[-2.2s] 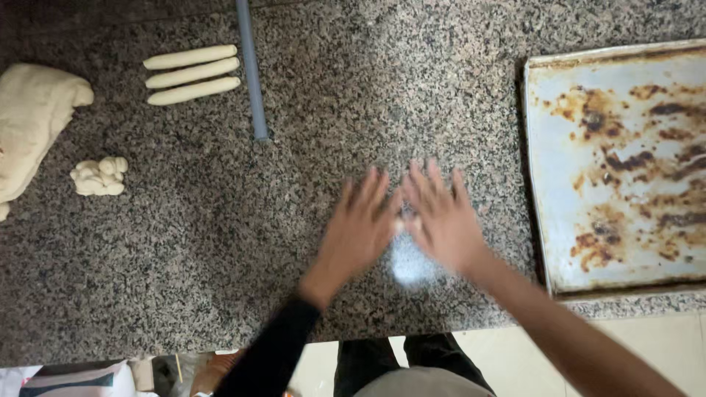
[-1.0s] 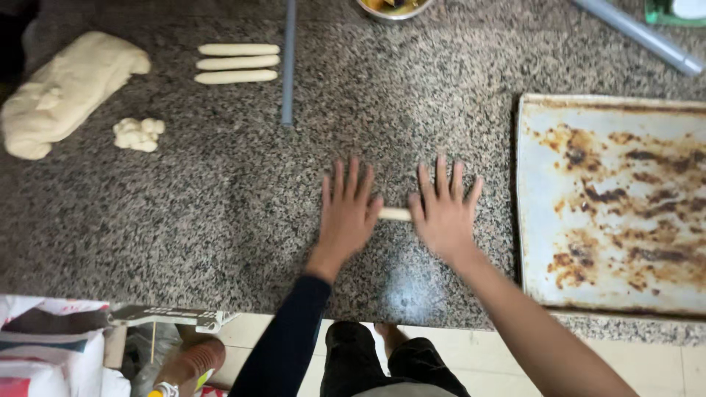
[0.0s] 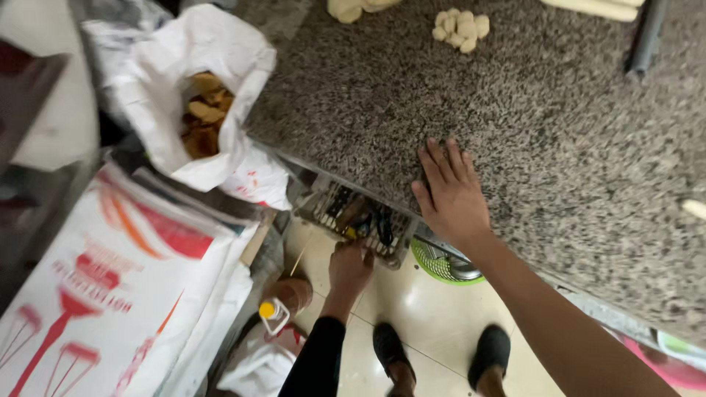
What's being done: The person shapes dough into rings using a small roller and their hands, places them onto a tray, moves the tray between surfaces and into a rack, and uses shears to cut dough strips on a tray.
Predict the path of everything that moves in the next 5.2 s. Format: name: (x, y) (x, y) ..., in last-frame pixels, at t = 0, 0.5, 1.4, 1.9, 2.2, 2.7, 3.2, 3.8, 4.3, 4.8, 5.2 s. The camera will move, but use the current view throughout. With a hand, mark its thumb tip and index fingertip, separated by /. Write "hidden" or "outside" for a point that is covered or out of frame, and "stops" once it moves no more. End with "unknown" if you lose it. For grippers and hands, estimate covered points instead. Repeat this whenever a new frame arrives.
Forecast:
long rolled dough strip: (696, 208) (696, 208) (696, 208) (696, 208) outside outside outside outside outside outside outside
scissors with black and blue handles: (382, 224) (359, 228) (603, 272) (597, 240) (599, 230) (599, 230) (599, 230) (599, 230) (599, 230) (563, 214) (547, 207)
left hand: (370, 250)/(365, 241) (363, 227)/(339, 211) (607, 298)/(591, 274) (597, 257)/(596, 232) (678, 244)/(699, 216) (681, 230)/(686, 216) outside outside outside (556, 240)/(543, 223) (547, 233)/(520, 213)
right hand: (416, 183)/(425, 150) (401, 180)/(408, 150) outside outside outside outside outside outside outside outside outside

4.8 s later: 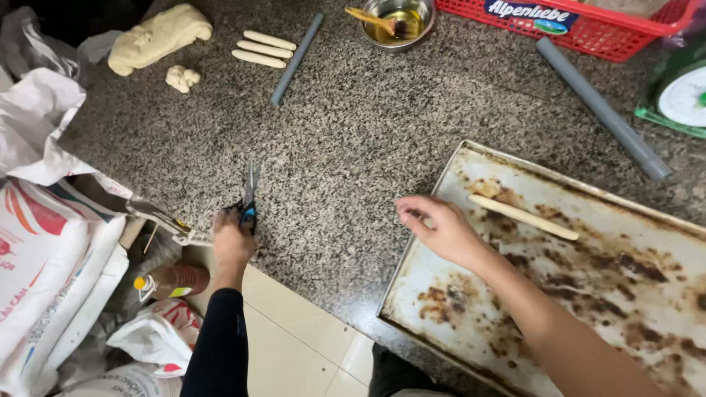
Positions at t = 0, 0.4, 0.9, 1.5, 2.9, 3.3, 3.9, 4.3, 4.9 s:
long rolled dough strip: (524, 217) (524, 217) (524, 217) (582, 226) (580, 225) (567, 221) (562, 220) (557, 217) (569, 220)
scissors with black and blue handles: (249, 200) (253, 196) (474, 171) (568, 224) (567, 228) (552, 216) (538, 211) (533, 206) (543, 211)
left hand: (249, 218)/(235, 206) (253, 215)/(236, 201) (450, 189)/(451, 156) (537, 210)/(525, 212) (542, 214)/(532, 223) (526, 201)/(518, 211) (516, 196)/(508, 204) (511, 192)/(503, 202) (522, 194)/(512, 193)
right hand: (402, 217)/(398, 202) (459, 220)/(455, 211) (593, 240)/(592, 233) (588, 240)/(583, 233) (590, 237)/(595, 233) (595, 242)/(593, 237) (583, 233)/(585, 227) (582, 232)/(583, 225) (595, 231)/(592, 222)

